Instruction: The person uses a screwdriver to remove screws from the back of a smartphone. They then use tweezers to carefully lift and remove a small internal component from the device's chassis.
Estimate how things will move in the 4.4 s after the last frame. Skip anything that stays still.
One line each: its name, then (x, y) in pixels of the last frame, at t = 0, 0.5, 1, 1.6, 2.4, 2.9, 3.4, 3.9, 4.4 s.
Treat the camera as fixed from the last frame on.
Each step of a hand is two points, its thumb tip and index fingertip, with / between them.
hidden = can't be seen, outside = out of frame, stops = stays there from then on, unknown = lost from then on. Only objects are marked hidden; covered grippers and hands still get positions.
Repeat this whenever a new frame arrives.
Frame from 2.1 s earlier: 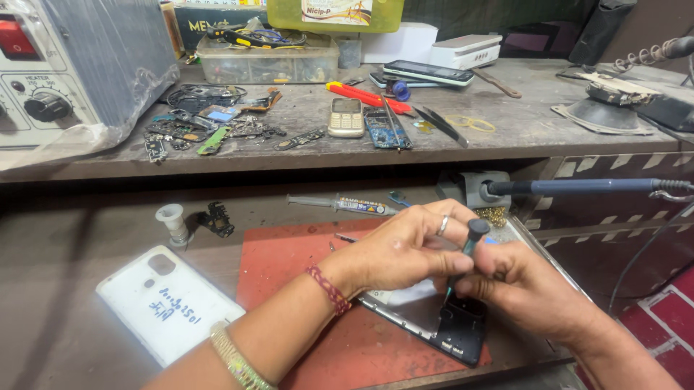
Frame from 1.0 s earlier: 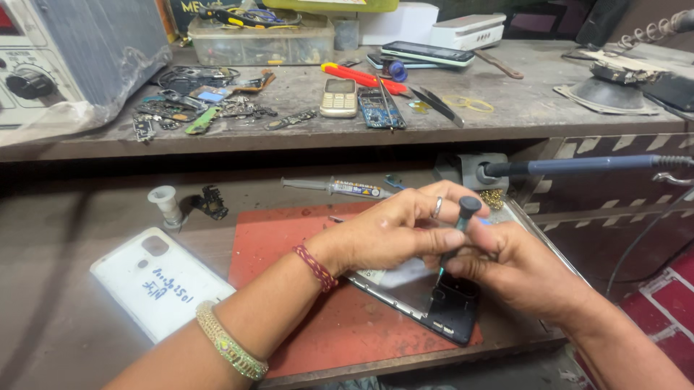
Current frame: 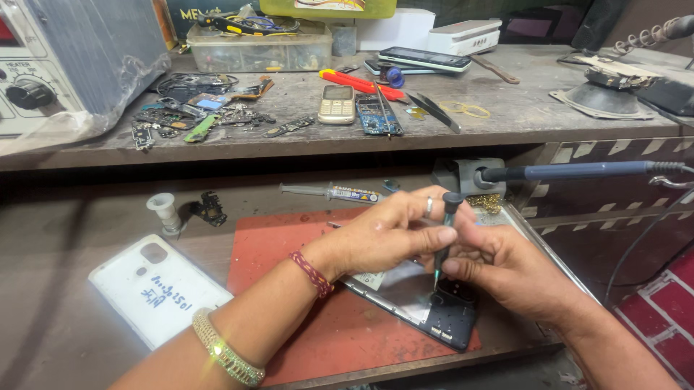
teal and black precision screwdriver: (445, 238) (441, 243) (448, 240) (455, 237) (442, 237) (455, 252) (435, 246) (444, 236) (445, 241)
left hand: (459, 236)/(468, 227) (470, 269)/(458, 231) (458, 269)/(437, 251) (454, 239)/(462, 228) (457, 263)/(431, 235) (457, 281)/(459, 258) (468, 284)/(437, 240) (451, 246)/(432, 240) (452, 227)/(461, 224)
right hand: (446, 266)/(428, 248) (438, 270)/(448, 269) (447, 261)/(436, 267) (448, 270)/(430, 265) (436, 273)/(437, 275) (456, 272)/(481, 284) (437, 278)/(432, 282) (448, 265)/(428, 258) (442, 265)/(429, 260)

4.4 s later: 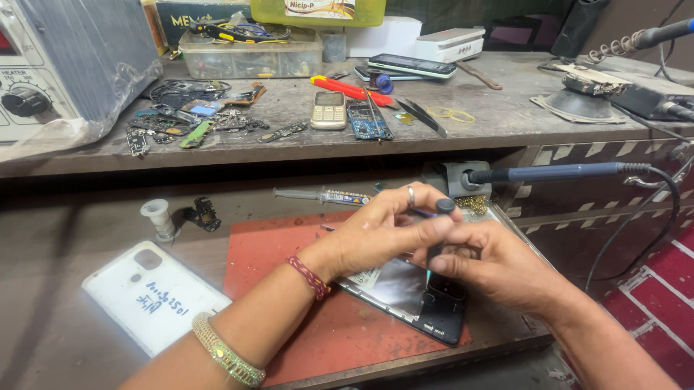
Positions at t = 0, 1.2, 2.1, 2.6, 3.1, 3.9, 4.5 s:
left hand: (442, 227)/(450, 223) (442, 241)/(461, 236) (452, 259)/(458, 249) (452, 249)/(463, 228) (441, 238)/(434, 240) (445, 245)/(436, 234) (445, 247)/(446, 241)
right hand: (434, 264)/(421, 260) (438, 270)/(420, 263) (439, 269)/(429, 270) (440, 264)/(428, 255) (445, 269)/(434, 264) (444, 265)/(422, 249) (441, 258)/(435, 257)

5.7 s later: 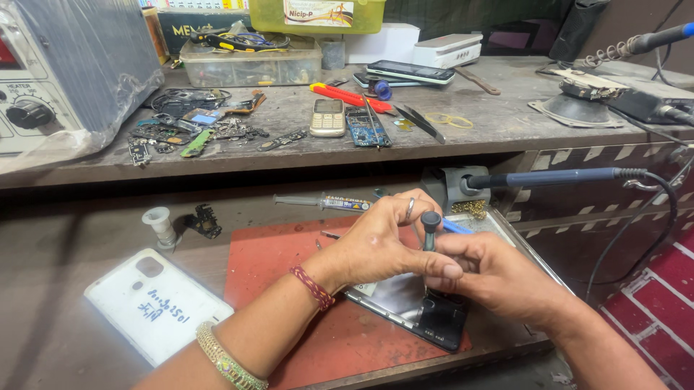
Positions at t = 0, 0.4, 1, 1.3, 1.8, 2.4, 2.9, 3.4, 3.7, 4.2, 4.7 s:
teal and black precision screwdriver: (428, 250) (443, 252) (443, 256) (436, 257) (442, 251) (423, 251) (443, 255) (431, 254) (444, 251) (430, 251) (435, 252)
left hand: (449, 276)/(430, 241) (444, 253)/(448, 246) (455, 259)/(459, 247) (447, 267)/(446, 251) (438, 237)/(453, 239) (452, 277)/(420, 246) (448, 252)/(452, 250) (456, 271)/(419, 241) (446, 249)/(461, 242) (450, 281)/(429, 251) (455, 273)/(426, 249)
right hand: (433, 277)/(426, 281) (445, 276)/(423, 265) (434, 279)/(420, 243) (438, 279)/(438, 284) (444, 272)/(425, 259) (428, 287)/(434, 283) (444, 271)/(419, 238) (422, 289)/(425, 283) (440, 274)/(420, 253) (441, 272)/(409, 263) (430, 280)/(430, 273)

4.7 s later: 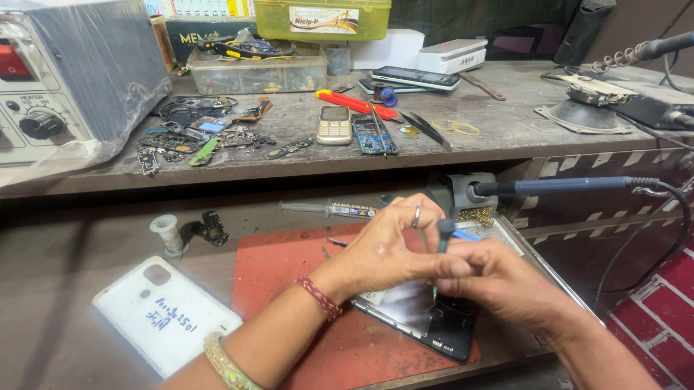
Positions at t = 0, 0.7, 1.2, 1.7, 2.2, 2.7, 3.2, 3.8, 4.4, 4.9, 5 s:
teal and black precision screwdriver: (440, 258) (452, 259) (448, 258) (453, 257) (459, 262) (445, 256) (448, 251) (437, 258) (442, 257) (447, 252) (445, 258)
left hand: (461, 279)/(431, 255) (464, 261)/(470, 248) (471, 266)/(455, 250) (476, 219)/(469, 221) (479, 233)/(478, 227) (477, 214)/(459, 212) (456, 240)/(455, 215) (475, 263)/(430, 236) (468, 275)/(422, 251) (469, 251)/(448, 235) (459, 264)/(450, 254)
right hand: (435, 285)/(436, 278) (445, 285)/(429, 276) (453, 285)/(441, 285) (444, 279)/(440, 277) (458, 288)/(436, 274) (439, 263)/(426, 236) (453, 257)/(430, 245) (441, 275)/(432, 260) (452, 270)/(432, 255) (451, 275)/(430, 233) (448, 276)/(429, 251)

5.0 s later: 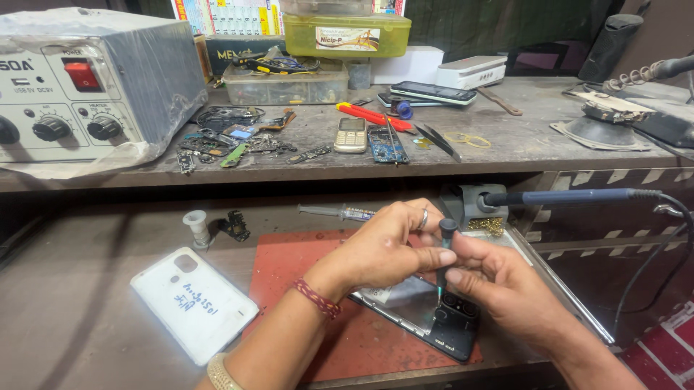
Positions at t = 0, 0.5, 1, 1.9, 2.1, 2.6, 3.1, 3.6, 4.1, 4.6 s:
teal and black precision screwdriver: (444, 258) (445, 254) (443, 253) (446, 257) (441, 258) (444, 253) (442, 257) (465, 244) (457, 246) (450, 240)
left hand: (454, 262)/(446, 252) (474, 266)/(438, 236) (465, 264)/(426, 247) (458, 267)/(458, 241) (459, 276)/(427, 239) (471, 259)/(456, 229) (467, 252)/(427, 243) (432, 294)/(439, 287) (427, 293)/(433, 301) (419, 281)/(408, 273)
right hand: (448, 277)/(431, 253) (445, 277)/(434, 266) (437, 275)/(445, 269) (451, 275)/(433, 250) (451, 274)/(435, 264) (449, 277)/(437, 267) (446, 284)/(431, 265) (461, 259)/(452, 244) (454, 261)/(447, 243) (446, 254)/(439, 240)

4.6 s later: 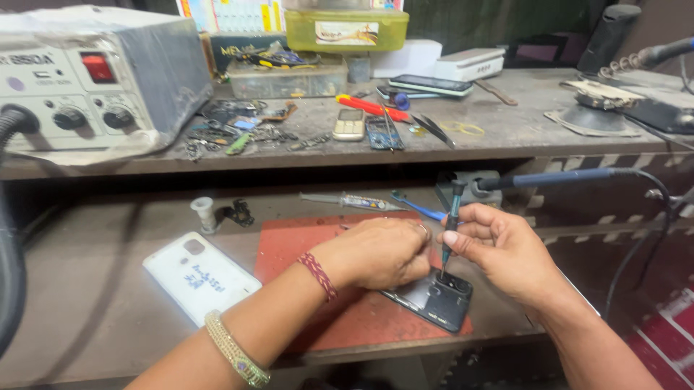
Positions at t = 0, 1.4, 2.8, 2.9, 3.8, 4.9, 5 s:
teal and black precision screwdriver: (451, 225) (444, 218) (487, 228) (488, 225) (468, 204) stops
black smartphone with exposed battery: (414, 285) (414, 285) (409, 284) (405, 281) stops
left hand: (421, 263)/(411, 256) (365, 230)/(372, 229) (442, 289)/(456, 266) (435, 281)/(453, 262) (425, 252)/(450, 252) (426, 255)/(449, 254) (428, 257)/(451, 255)
right hand: (447, 238)/(441, 226) (437, 227)/(432, 220) (485, 239)/(473, 225) (484, 238)/(472, 224) (464, 220)/(455, 208) (461, 221)/(451, 211) (462, 223)/(453, 213)

